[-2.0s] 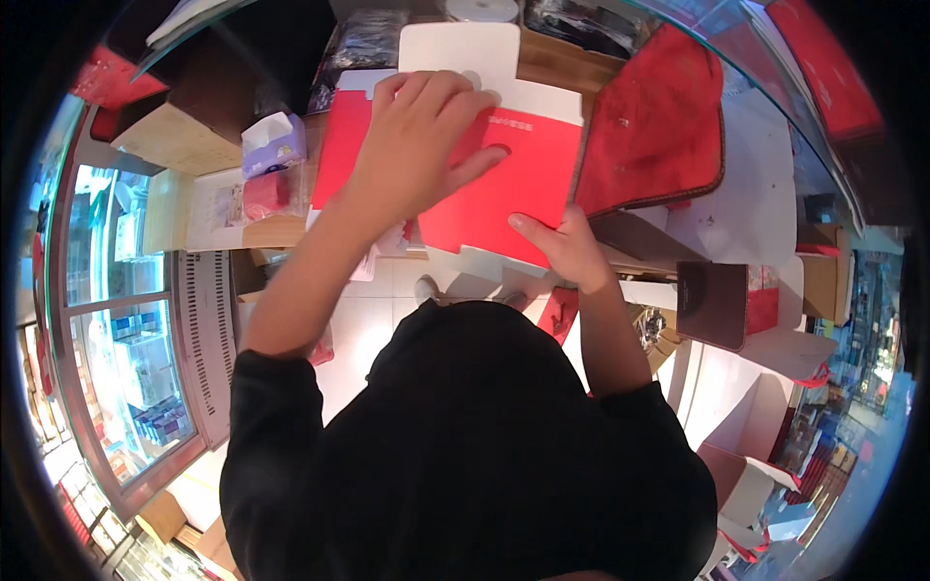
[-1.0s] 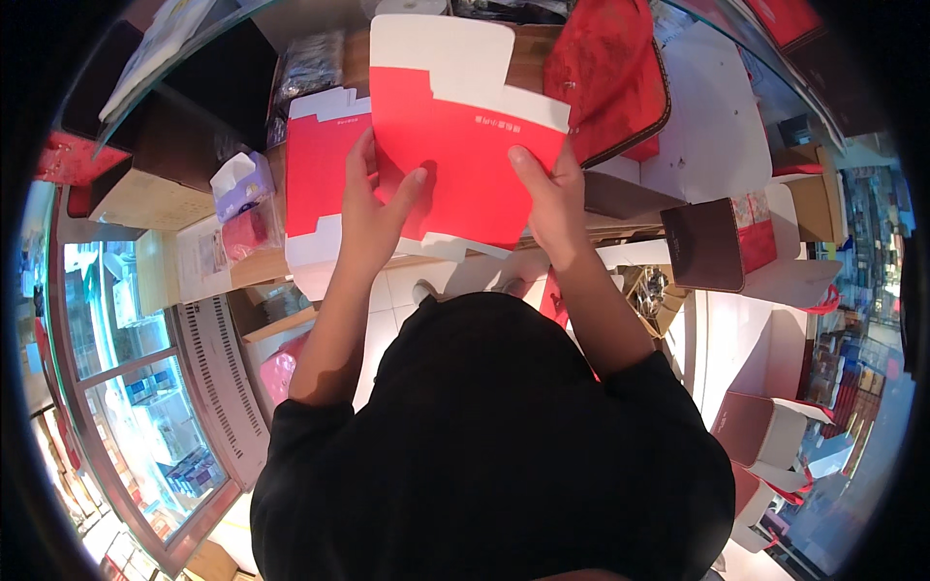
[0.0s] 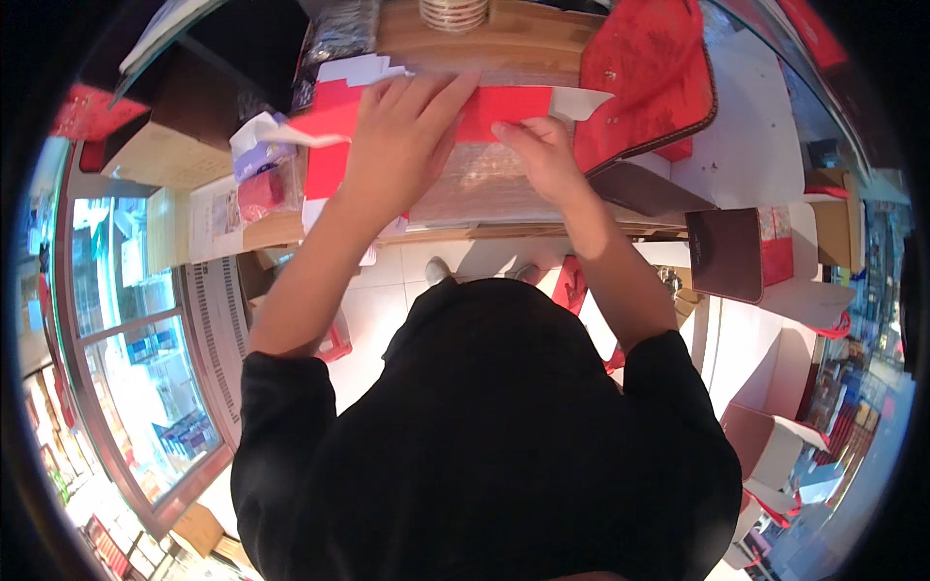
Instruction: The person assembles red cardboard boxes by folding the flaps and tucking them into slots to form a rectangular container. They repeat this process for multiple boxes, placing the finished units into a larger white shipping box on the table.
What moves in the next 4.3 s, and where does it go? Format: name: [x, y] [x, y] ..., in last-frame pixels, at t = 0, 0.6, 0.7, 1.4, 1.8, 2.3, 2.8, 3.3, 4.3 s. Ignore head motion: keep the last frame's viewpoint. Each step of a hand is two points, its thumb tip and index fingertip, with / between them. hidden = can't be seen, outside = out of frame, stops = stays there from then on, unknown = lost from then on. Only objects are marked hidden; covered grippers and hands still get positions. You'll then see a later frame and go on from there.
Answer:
red cardboard box: [450, 116] [345, 174] [342, 179] [342, 159] [343, 162] [336, 120] [349, 145] [447, 136] [484, 144]
left hand: [442, 118]/[470, 69] [355, 176]/[357, 123] [359, 180]/[359, 125] [349, 174]/[344, 112] [354, 196]/[345, 118] [329, 151]/[318, 82] [338, 133]/[326, 116] [429, 117]/[419, 110] [474, 118]/[397, 25]
right hand: [493, 123]/[480, 119] [380, 189]/[372, 186] [381, 194]/[374, 193] [389, 175]/[390, 183] [386, 189]/[388, 192] [354, 137]/[353, 123] [437, 119]/[485, 54] [489, 132]/[486, 105] [527, 125]/[572, 34]

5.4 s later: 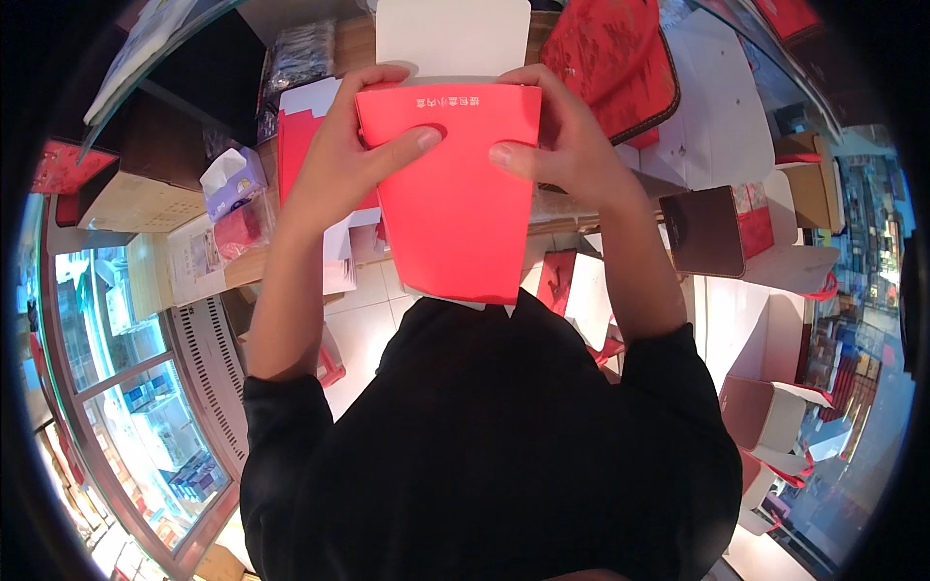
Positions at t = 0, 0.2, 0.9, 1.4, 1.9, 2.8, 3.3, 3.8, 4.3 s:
red cardboard box: [453, 177] [455, 175] [466, 178] [454, 158] [462, 155] [464, 168] [458, 139] [466, 137] [476, 152]
left hand: [434, 137]/[401, 77] [439, 135]/[408, 82] [428, 115]/[410, 87] [428, 130]/[376, 80] [448, 159]/[414, 80] [471, 135]/[440, 41] [480, 209]/[462, 74] [477, 212]/[455, 81] [488, 224]/[462, 101]
right hand: [493, 155]/[492, 93] [499, 136]/[499, 87] [503, 142]/[511, 89] [495, 153]/[513, 71] [494, 156]/[489, 106] [487, 150]/[475, 74] [510, 110]/[520, 56] [510, 116]/[523, 61] [493, 134]/[513, 78]

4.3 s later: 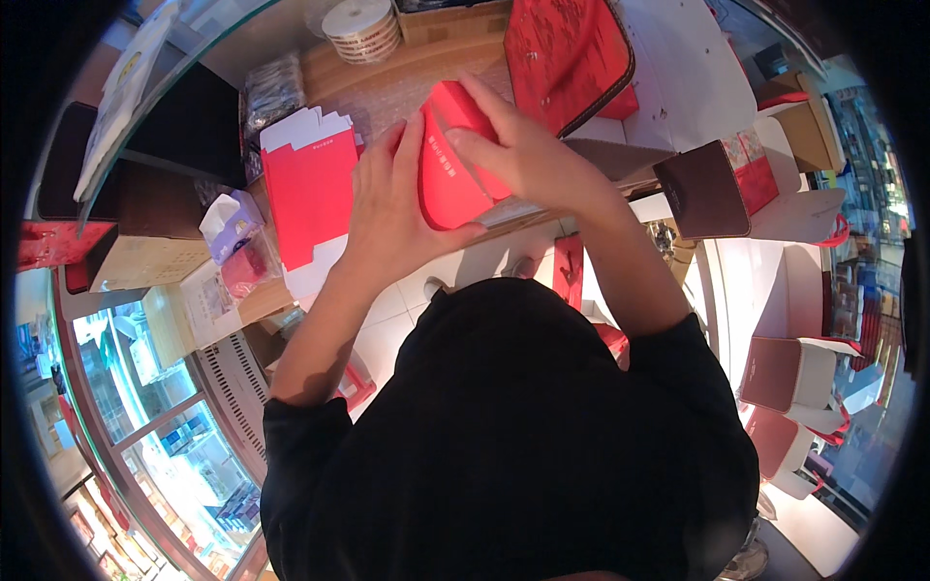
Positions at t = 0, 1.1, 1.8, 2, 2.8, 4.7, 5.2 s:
red cardboard box: [443, 160] [427, 155] [419, 158] [420, 156] [424, 142] [381, 109] [420, 141]
left hand: [472, 227]/[418, 114] [479, 194]/[409, 97] [476, 190]/[408, 95] [477, 188]/[405, 96] [477, 171]/[388, 94] [318, 149]/[300, 121] [430, 237]/[406, 204]
right hand: [454, 139]/[468, 78] [448, 98]/[430, 64] [438, 101]/[432, 73] [434, 103]/[429, 78] [430, 170]/[412, 88] [529, 124]/[523, 33] [464, 129]/[475, 90]

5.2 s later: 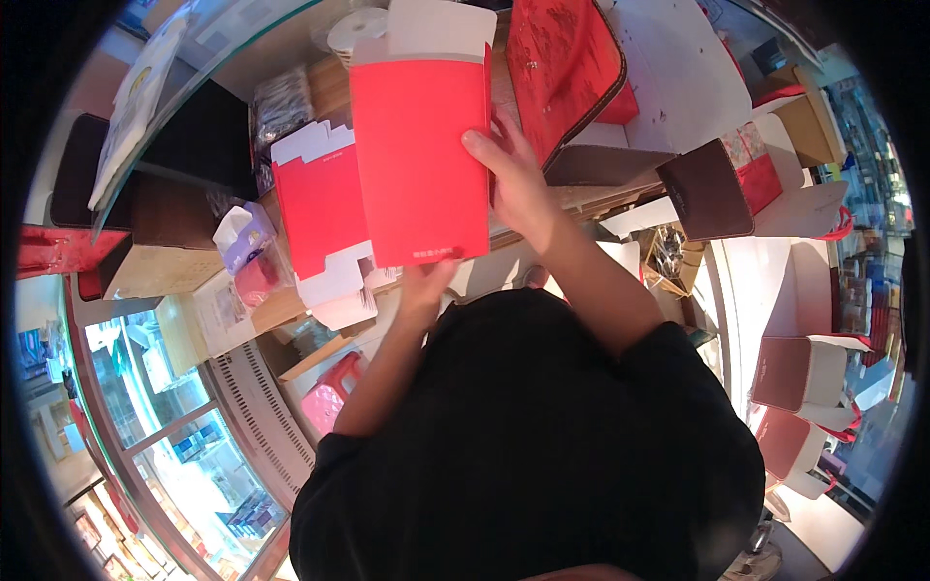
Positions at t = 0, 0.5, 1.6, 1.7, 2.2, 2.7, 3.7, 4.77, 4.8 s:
red cardboard box: [424, 153] [412, 212] [447, 225] [450, 224] [460, 226] [456, 233] [466, 229] [464, 240] [466, 242]
left hand: [437, 245]/[413, 214] [348, 220]/[332, 164] [419, 220]/[399, 172] [416, 220]/[395, 173] [416, 222]/[387, 144] [409, 227]/[397, 153] [421, 220]/[394, 117] [431, 221]/[430, 185] [430, 219]/[430, 185]
right hand: [465, 139]/[475, 101] [456, 220]/[468, 115] [487, 230]/[495, 96] [484, 231]/[488, 102] [486, 239]/[478, 120] [496, 191]/[478, 122] [493, 139]/[465, 95] [497, 219]/[489, 177] [498, 218]/[490, 179]

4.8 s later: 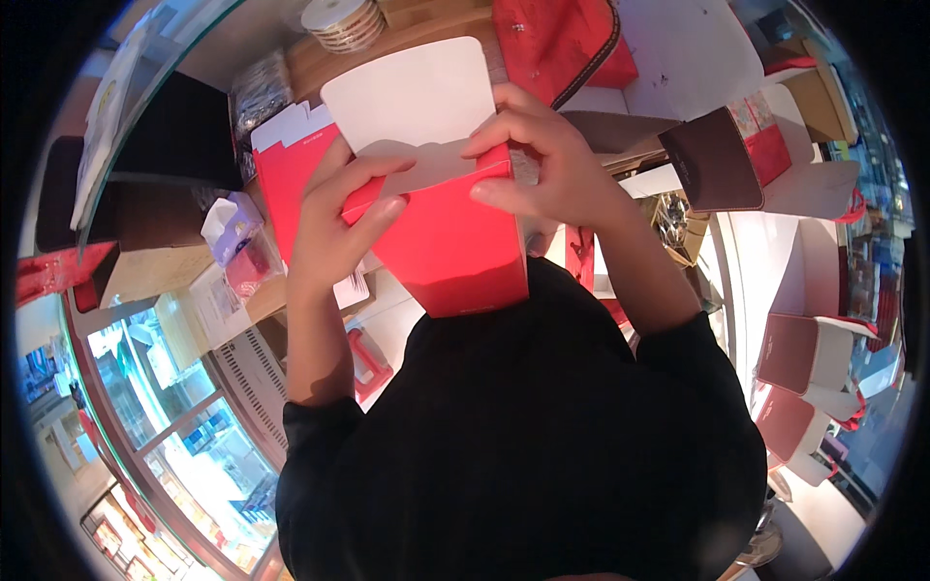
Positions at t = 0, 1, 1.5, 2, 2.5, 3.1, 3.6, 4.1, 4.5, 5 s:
left hand: [403, 203]/[403, 165] [412, 172]/[389, 142] [394, 156]/[406, 137] [394, 146]/[415, 139] [407, 166]/[410, 141] [414, 168]/[417, 150] [408, 167]/[417, 146] [422, 152]/[422, 136] [423, 155]/[421, 143] [418, 166]/[423, 155]
right hand: [478, 197]/[467, 154] [467, 151]/[459, 117] [449, 138]/[443, 126] [442, 137]/[437, 125] [451, 155]/[444, 133] [452, 151]/[446, 142] [460, 151]/[438, 137] [442, 143]/[437, 129] [443, 145]/[443, 137] [444, 159]/[436, 151]

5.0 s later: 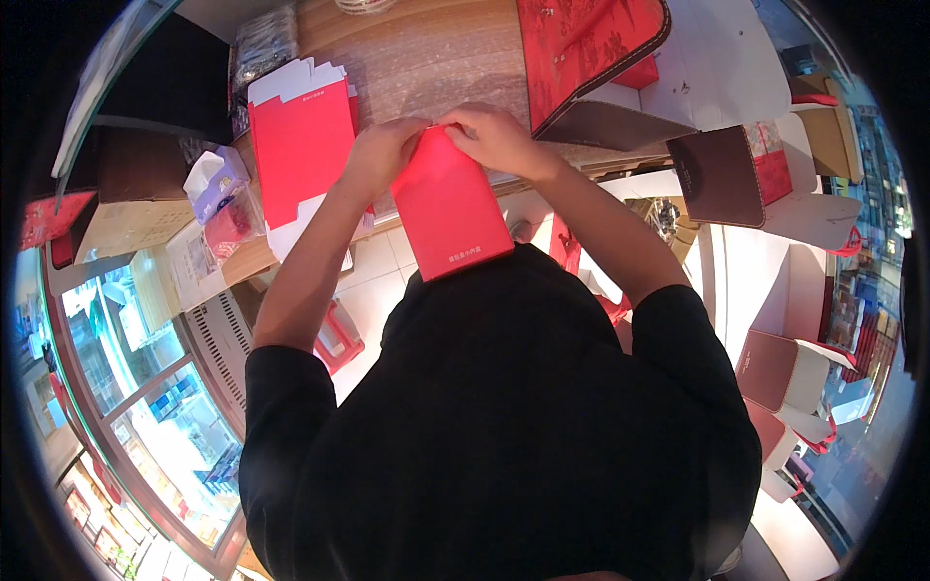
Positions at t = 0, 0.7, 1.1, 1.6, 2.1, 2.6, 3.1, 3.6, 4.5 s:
red cardboard box: [450, 199] [443, 181] [460, 165] [467, 184] [457, 190] [448, 198] stops
left hand: [422, 134]/[428, 124] [387, 110]/[391, 109] [434, 139]/[416, 89] [448, 169]/[433, 117] [428, 168]/[415, 122] [432, 130]/[415, 120] [415, 128]/[407, 122] [410, 132]/[415, 124] [418, 136]/[416, 105]
right hand: [449, 131]/[442, 121] [446, 111]/[434, 101] [479, 131]/[451, 93] [485, 165]/[462, 100] [477, 129]/[468, 103] [461, 123]/[455, 109] [458, 117]/[445, 110] [472, 107]/[451, 115] [458, 149]/[439, 120]

